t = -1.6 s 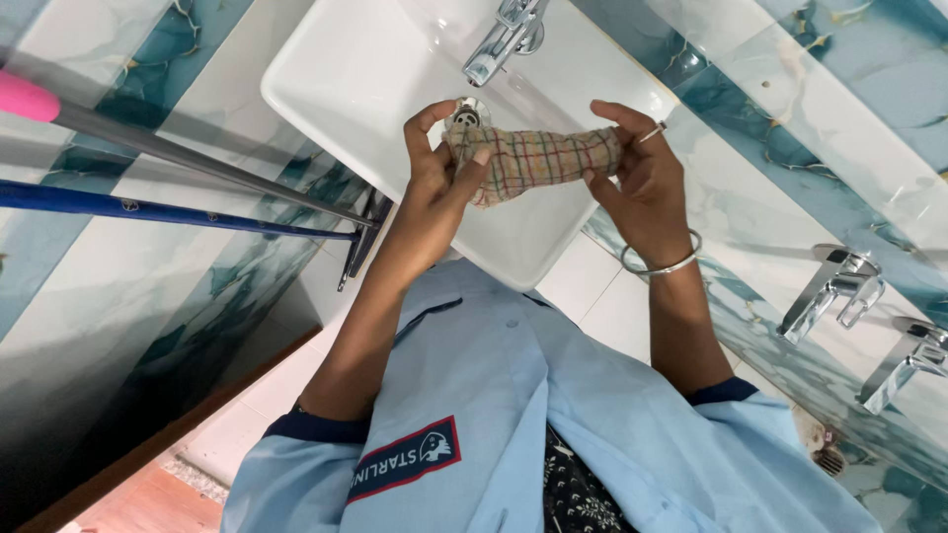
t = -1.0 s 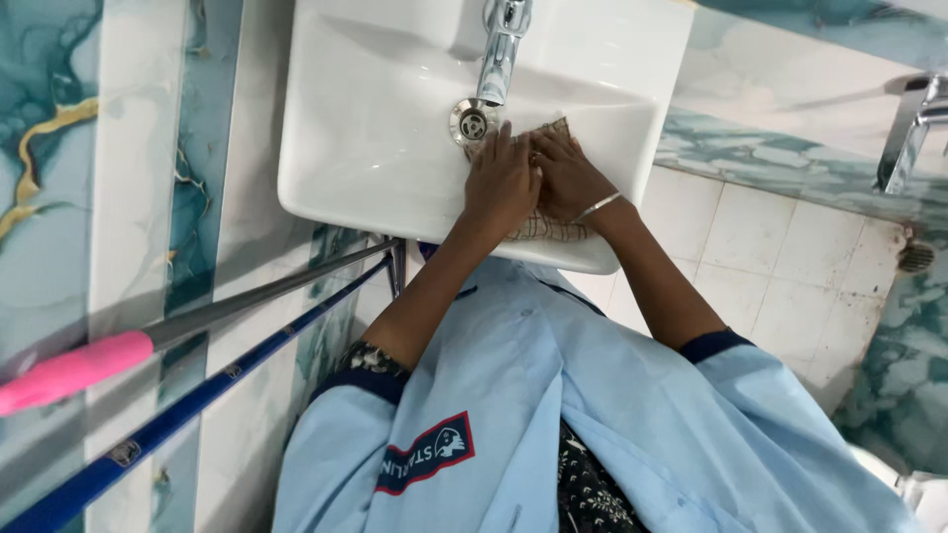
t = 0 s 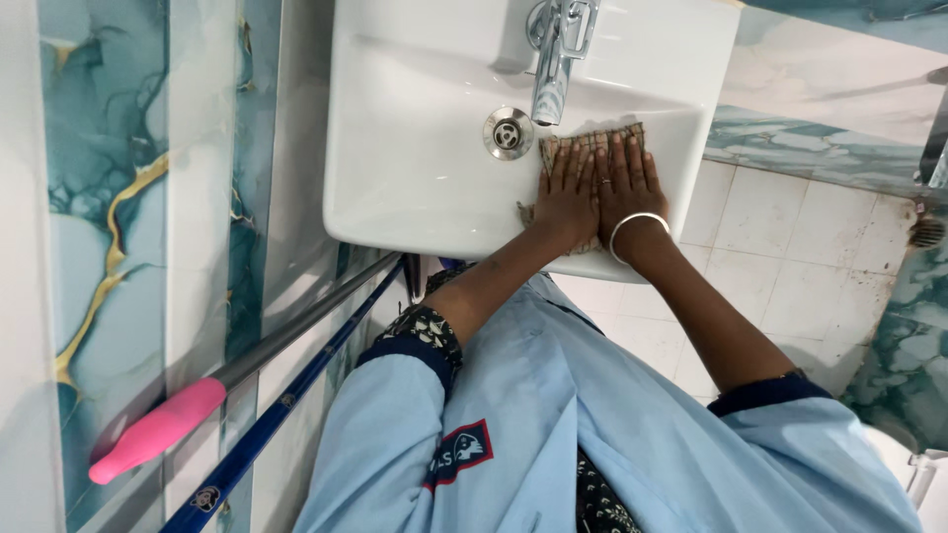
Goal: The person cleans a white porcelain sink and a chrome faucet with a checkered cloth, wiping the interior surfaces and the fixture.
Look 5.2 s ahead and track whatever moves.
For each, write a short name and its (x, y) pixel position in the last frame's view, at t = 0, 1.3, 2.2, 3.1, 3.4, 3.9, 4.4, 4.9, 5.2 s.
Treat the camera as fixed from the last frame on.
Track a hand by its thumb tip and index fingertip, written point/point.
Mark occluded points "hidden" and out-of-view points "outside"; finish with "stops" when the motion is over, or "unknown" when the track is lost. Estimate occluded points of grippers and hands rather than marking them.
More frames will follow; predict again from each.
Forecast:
beige checkered cloth: (587, 181) (441, 119) (644, 39) (678, 77) (638, 125) outside (412, 129) (523, 159) (356, 126)
left hand: (592, 192)/(585, 152) (468, 140)/(456, 94) (669, 122)/(636, 44) (691, 134)/(668, 67) (630, 175)/(604, 116) (505, 23)/outside (458, 136)/(402, 101) (546, 166)/(514, 130) (411, 147)/(357, 97)
right hand: (590, 195)/(597, 145) (450, 179)/(457, 103) (610, 89)/(621, 22) (651, 110)/(689, 36) (594, 146)/(622, 94) (451, 38)/outside (422, 165)/(395, 98) (507, 209)/(510, 139) (366, 186)/(357, 113)

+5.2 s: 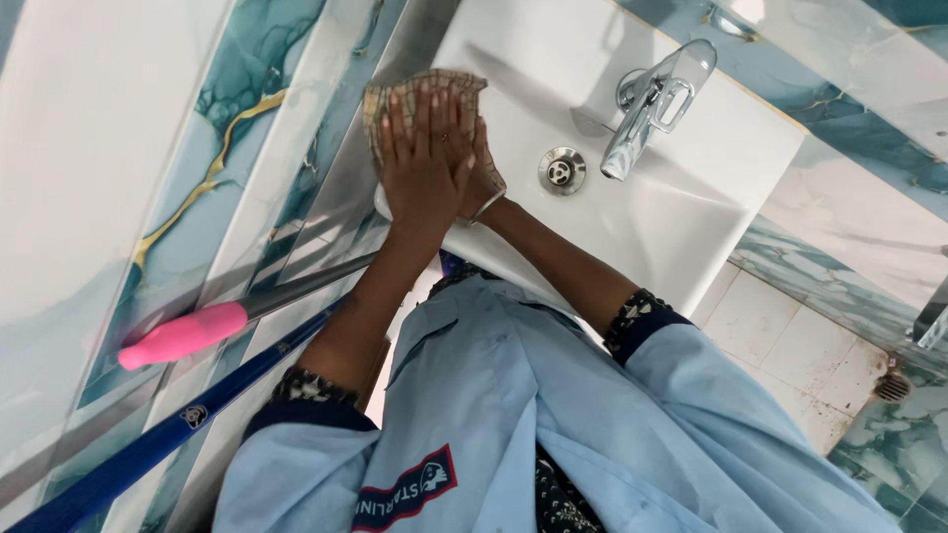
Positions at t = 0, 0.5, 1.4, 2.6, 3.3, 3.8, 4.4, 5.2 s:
beige checkered cloth: (424, 121) (604, 225) (675, 235) (556, 48) (633, 227) (470, 118) (574, 188) (615, 279)
left hand: (470, 154)/(436, 96) (622, 243)/(597, 205) (670, 248)/(664, 210) (581, 89)/(561, 23) (663, 264)/(628, 223) (509, 165)/(465, 110) (615, 228)/(584, 166) (639, 316)/(614, 277)
right hand: (412, 177)/(425, 110) (577, 267)/(599, 202) (659, 260)/(671, 218) (545, 50)/(576, 5) (620, 272)/(637, 217) (451, 193)/(462, 126) (569, 247)/(581, 200) (607, 327)/(615, 270)

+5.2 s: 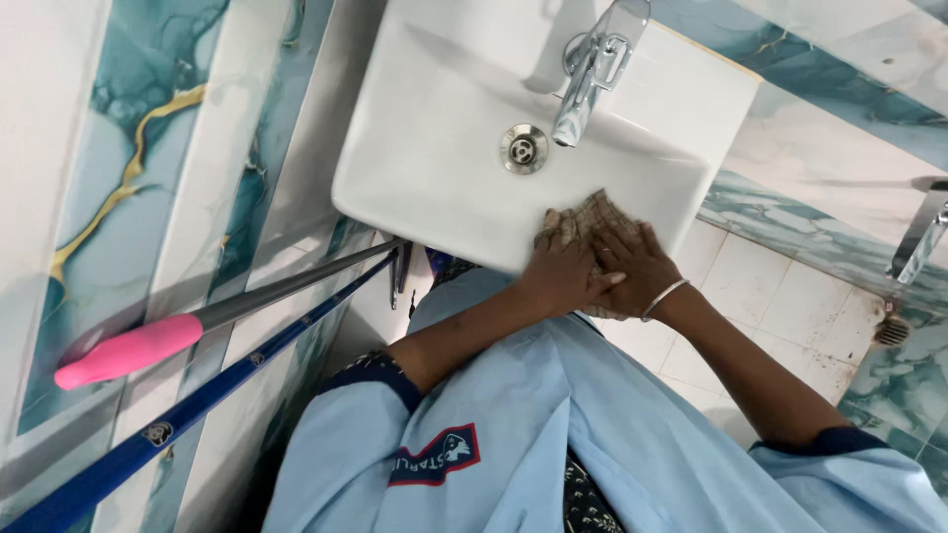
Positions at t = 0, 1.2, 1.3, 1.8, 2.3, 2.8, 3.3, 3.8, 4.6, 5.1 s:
beige checkered cloth: (590, 246) (679, 113) (666, 87) (696, 123) (710, 141) (530, 78) outside (573, 197) (427, 188) (518, 141)
left hand: (615, 279)/(589, 244) (663, 171)/(658, 117) (643, 157)/(633, 93) (694, 195)/(697, 126) (715, 230)/(713, 154) (557, 165)/(520, 96) (476, 18)/outside (602, 218)/(572, 183) (473, 217)/(415, 193) (541, 185)/(510, 139)
right hand: (586, 294)/(590, 237) (653, 172)/(673, 124) (613, 142)/(628, 68) (653, 158)/(712, 99) (683, 180)/(737, 147) (523, 104)/(533, 51) (435, 23)/outside (559, 238)/(571, 182) (441, 243)/(417, 186) (513, 189)/(520, 133)

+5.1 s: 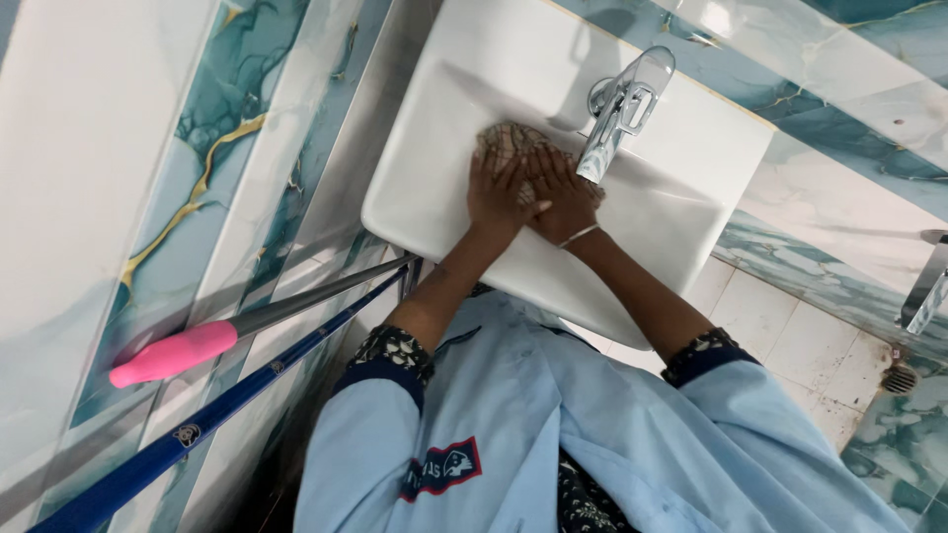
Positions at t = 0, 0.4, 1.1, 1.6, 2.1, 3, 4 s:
beige checkered cloth: (527, 166) (403, 188) (462, 156) (614, 240) (446, 226) (688, 160) (684, 185)
left hand: (548, 208)/(520, 163) (456, 233)/(401, 202) (483, 216)/(457, 161) (633, 270)/(614, 229) (478, 253)/(449, 214) (680, 236)/(695, 167) (641, 255)/(662, 195)
right hand: (521, 211)/(530, 159) (426, 251)/(399, 184) (474, 224)/(469, 159) (606, 281)/(630, 231) (474, 282)/(453, 216) (676, 177)/(701, 125) (658, 200)/(699, 162)

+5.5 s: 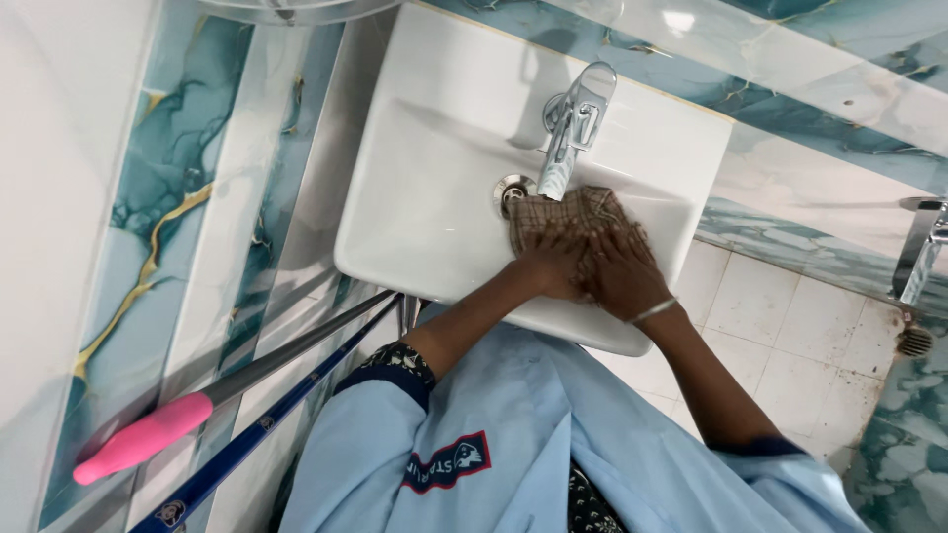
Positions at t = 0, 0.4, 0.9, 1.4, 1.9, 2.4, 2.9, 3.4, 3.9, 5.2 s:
beige checkered cloth: (575, 231) (481, 169) (555, 251) (432, 171) (607, 265) (578, 160) (457, 73) (580, 223) (434, 158) (582, 272)
left hand: (586, 303)/(582, 235) (483, 213)/(469, 151) (576, 316)/(548, 252) (449, 240)/(427, 177) (587, 279)/(582, 241) (561, 217)/(542, 162) (442, 79)/(426, 35) (564, 258)/(557, 213) (425, 194)/(415, 149) (577, 297)/(561, 268)
right hand: (586, 277)/(592, 238) (485, 211)/(476, 165) (558, 302)/(556, 261) (436, 235)/(431, 175) (601, 282)/(589, 246) (571, 186)/(563, 155) (436, 98)/(446, 42) (557, 277)/(569, 216) (422, 219)/(425, 145) (584, 308)/(576, 261)

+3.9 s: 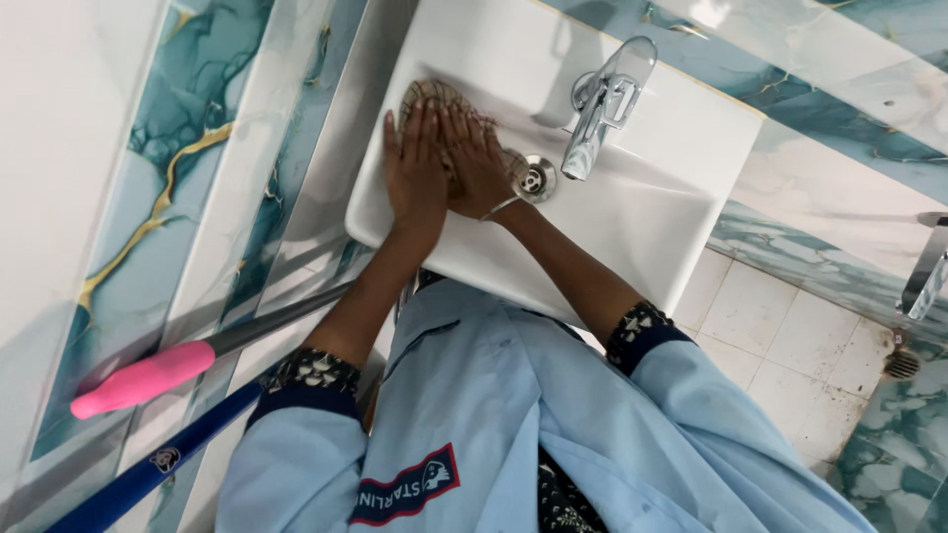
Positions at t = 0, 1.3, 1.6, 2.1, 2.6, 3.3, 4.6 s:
beige checkered cloth: (450, 133) (591, 265) (533, 181) (492, 251) (513, 170) (650, 298) (692, 186)
left hand: (438, 170)/(432, 122) (584, 289)/(569, 259) (538, 210)/(527, 164) (503, 275)/(480, 237) (512, 221)/(498, 143) (621, 304)/(611, 269) (653, 263)/(684, 204)
right hand: (433, 197)/(443, 119) (590, 300)/(586, 253) (532, 222)/(535, 173) (510, 293)/(489, 238) (499, 212)/(512, 145) (639, 310)/(627, 282) (664, 216)/(706, 176)

